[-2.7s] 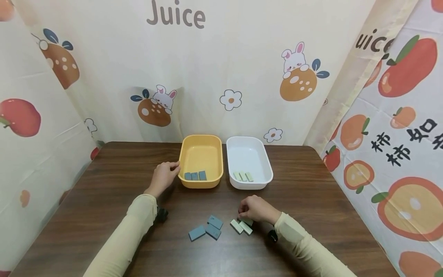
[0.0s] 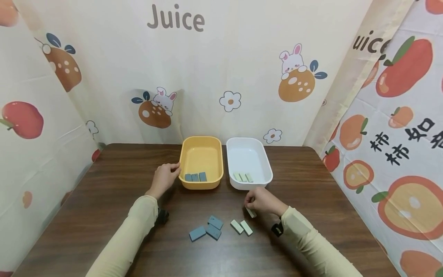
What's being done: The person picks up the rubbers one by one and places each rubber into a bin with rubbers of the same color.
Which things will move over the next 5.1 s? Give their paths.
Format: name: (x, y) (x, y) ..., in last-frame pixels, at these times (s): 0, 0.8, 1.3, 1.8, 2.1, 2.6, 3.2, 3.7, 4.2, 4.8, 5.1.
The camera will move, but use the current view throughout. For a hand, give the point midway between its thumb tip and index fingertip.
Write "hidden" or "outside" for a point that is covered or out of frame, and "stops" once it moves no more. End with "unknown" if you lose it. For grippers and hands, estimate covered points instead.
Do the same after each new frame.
pale green rubber: (251, 212) (252, 206) (254, 200) (256, 194) (256, 190) (263, 179) (264, 172) (261, 174) (254, 178) stops
right hand: (247, 209) (248, 203) (250, 196) (252, 190) (253, 185) (259, 177) (262, 169) (258, 171) (255, 175) (254, 176) (251, 174)

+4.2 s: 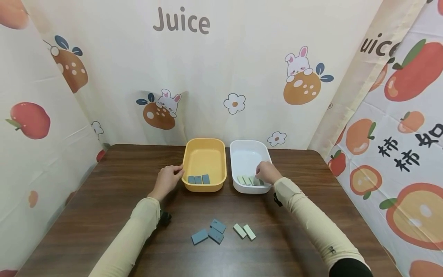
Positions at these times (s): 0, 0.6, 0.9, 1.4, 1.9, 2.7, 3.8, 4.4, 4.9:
right hand: (258, 178) (258, 179) (255, 177) (255, 174) (262, 172) (275, 174) (276, 180) stops

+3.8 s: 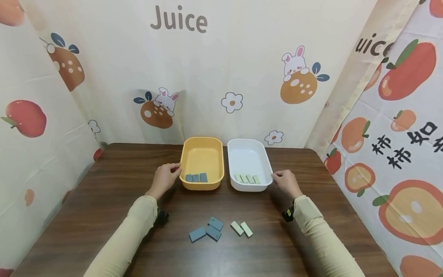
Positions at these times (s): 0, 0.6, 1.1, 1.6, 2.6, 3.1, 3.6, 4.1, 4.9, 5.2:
left hand: (179, 166) (180, 169) (185, 173) (194, 182) (202, 203) (203, 213) (204, 221) (202, 233) (202, 235) (201, 230)

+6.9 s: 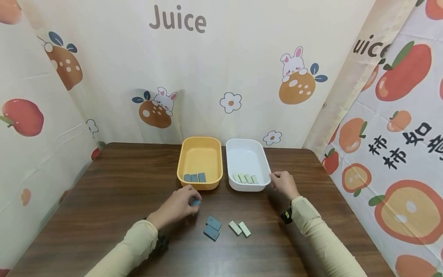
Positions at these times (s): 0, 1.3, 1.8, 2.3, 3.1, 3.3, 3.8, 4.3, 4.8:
blue-grey rubber: (195, 203) (199, 173) (203, 169) (207, 171) (211, 178) stops
left hand: (199, 206) (202, 174) (205, 170) (209, 172) (210, 177) (210, 177) (208, 176) (205, 173) (201, 169)

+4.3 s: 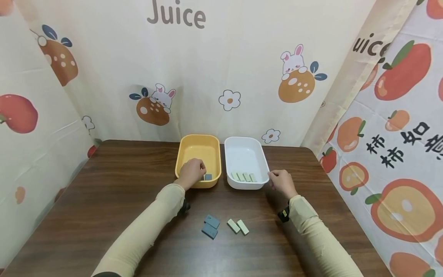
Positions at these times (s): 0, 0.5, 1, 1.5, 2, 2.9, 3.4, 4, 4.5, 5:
left hand: (203, 172) (200, 167) (194, 164) (189, 162) (183, 163) (175, 164) stops
right hand: (269, 176) (270, 176) (270, 176) (270, 176) (270, 177) (270, 177) (270, 177) (272, 179) (270, 176) (259, 188)

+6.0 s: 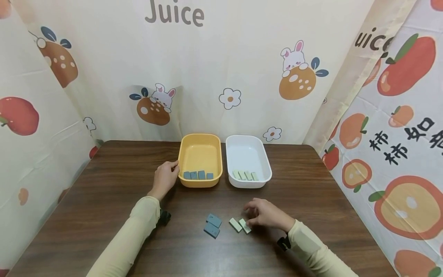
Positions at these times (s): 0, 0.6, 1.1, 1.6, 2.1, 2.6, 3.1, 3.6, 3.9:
pale green rubber: (245, 225) (245, 225) (245, 226) (245, 226) (246, 227) (246, 222) (245, 215) (245, 211) (246, 206)
right hand: (245, 220) (244, 229) (244, 228) (241, 228) (241, 228) (243, 224) (244, 216) (244, 212) (245, 207)

